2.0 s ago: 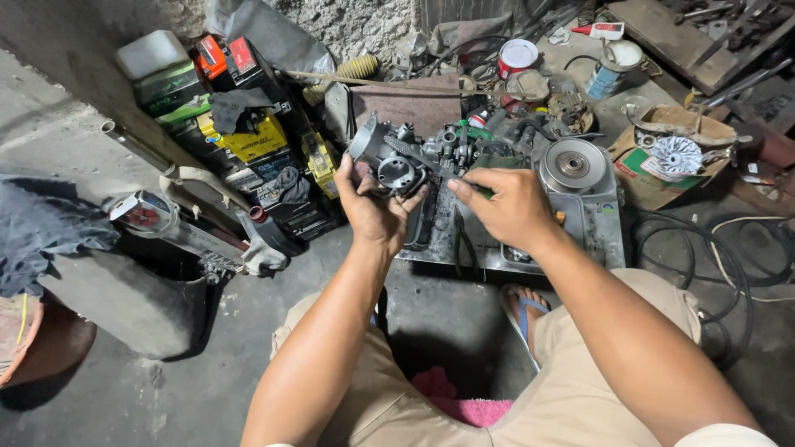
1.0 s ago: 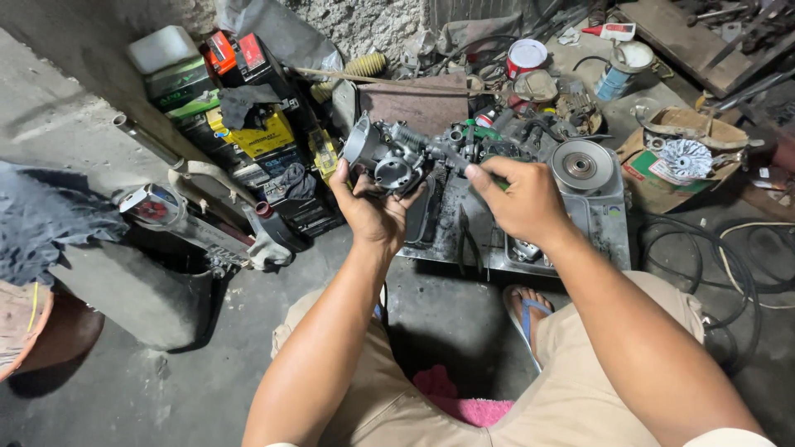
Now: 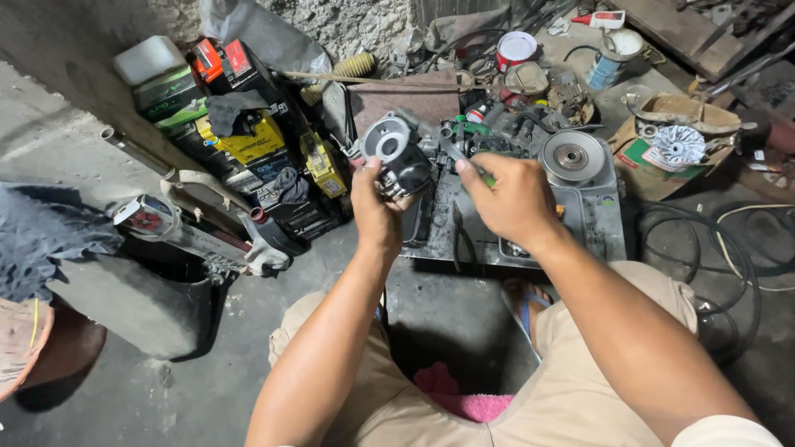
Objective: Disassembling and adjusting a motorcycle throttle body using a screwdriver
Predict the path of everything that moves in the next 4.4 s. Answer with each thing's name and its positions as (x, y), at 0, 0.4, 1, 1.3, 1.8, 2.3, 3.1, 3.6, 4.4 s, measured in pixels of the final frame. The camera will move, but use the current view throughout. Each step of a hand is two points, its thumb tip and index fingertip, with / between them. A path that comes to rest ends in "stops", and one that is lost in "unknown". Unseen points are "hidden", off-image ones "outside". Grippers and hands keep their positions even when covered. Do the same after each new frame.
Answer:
metal throttle body: (395, 155) (381, 161) (373, 162) (365, 161) (366, 161) (367, 160) (367, 157) (360, 159) (353, 159)
green-handled toothbrush: (452, 150) (451, 150) (439, 164) (440, 169) (438, 167) (442, 167) (459, 167) (456, 152) (452, 129)
left hand: (372, 157)/(378, 159) (338, 156)/(373, 159) (328, 158)/(372, 164) (316, 162)/(362, 170) (316, 160)/(364, 165) (321, 159)/(366, 160) (320, 158)/(366, 155) (313, 157)/(361, 157) (304, 157)/(354, 167)
right hand: (466, 166)/(466, 177) (473, 168)/(475, 171) (462, 179)/(461, 176) (466, 182)/(470, 179) (464, 180)/(464, 177) (466, 178)/(466, 176) (473, 188)/(472, 175) (449, 230)/(459, 221) (474, 151)/(464, 143)

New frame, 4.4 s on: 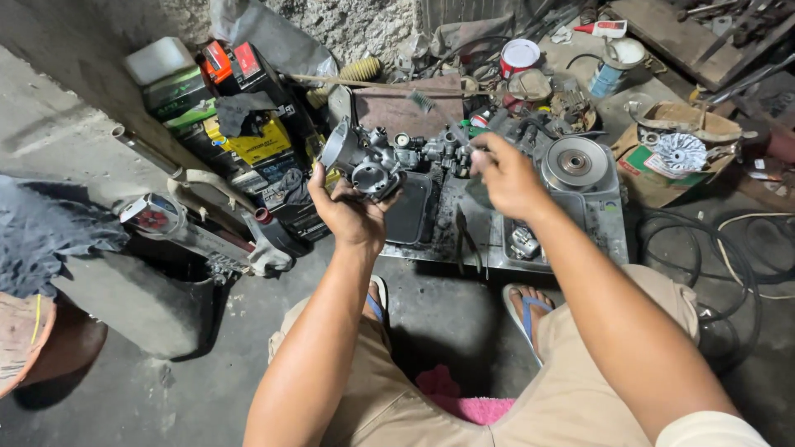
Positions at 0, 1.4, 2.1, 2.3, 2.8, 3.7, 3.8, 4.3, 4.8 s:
metal throttle body: (363, 161) (369, 158) (366, 157) (369, 158) (381, 160) stops
green-handled toothbrush: (458, 134) (448, 154) (443, 166) (446, 158) (445, 160) (440, 171) (441, 170) stops
left hand: (315, 159)/(363, 169) (320, 157)/(367, 160) (319, 158)/(364, 158) (321, 158)/(366, 158) (336, 155)/(380, 153) (366, 155)/(362, 164) (368, 156)/(364, 164) stops
right hand: (480, 156)/(470, 148) (479, 173)/(466, 156) (472, 183)/(456, 169) (477, 176)/(460, 157) (471, 175)/(455, 160) (453, 190)/(440, 171) (455, 188)/(441, 170) (456, 189)/(443, 171) (460, 188)/(448, 171)

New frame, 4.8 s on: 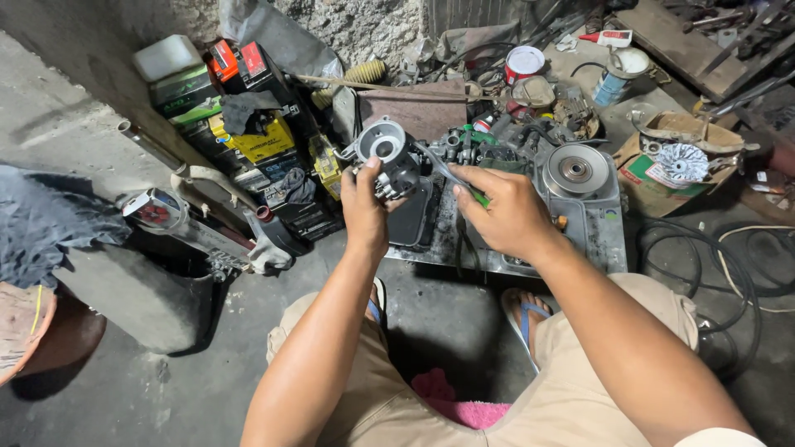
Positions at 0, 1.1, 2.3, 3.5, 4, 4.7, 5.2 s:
metal throttle body: (388, 158) (394, 162) (384, 160) (388, 160) (372, 162) stops
left hand: (375, 155)/(369, 163) (383, 154)/(377, 159) (367, 156)/(370, 166) (370, 155)/(375, 164) (333, 155)/(371, 155) (324, 158)/(372, 160) (326, 157)/(374, 162)

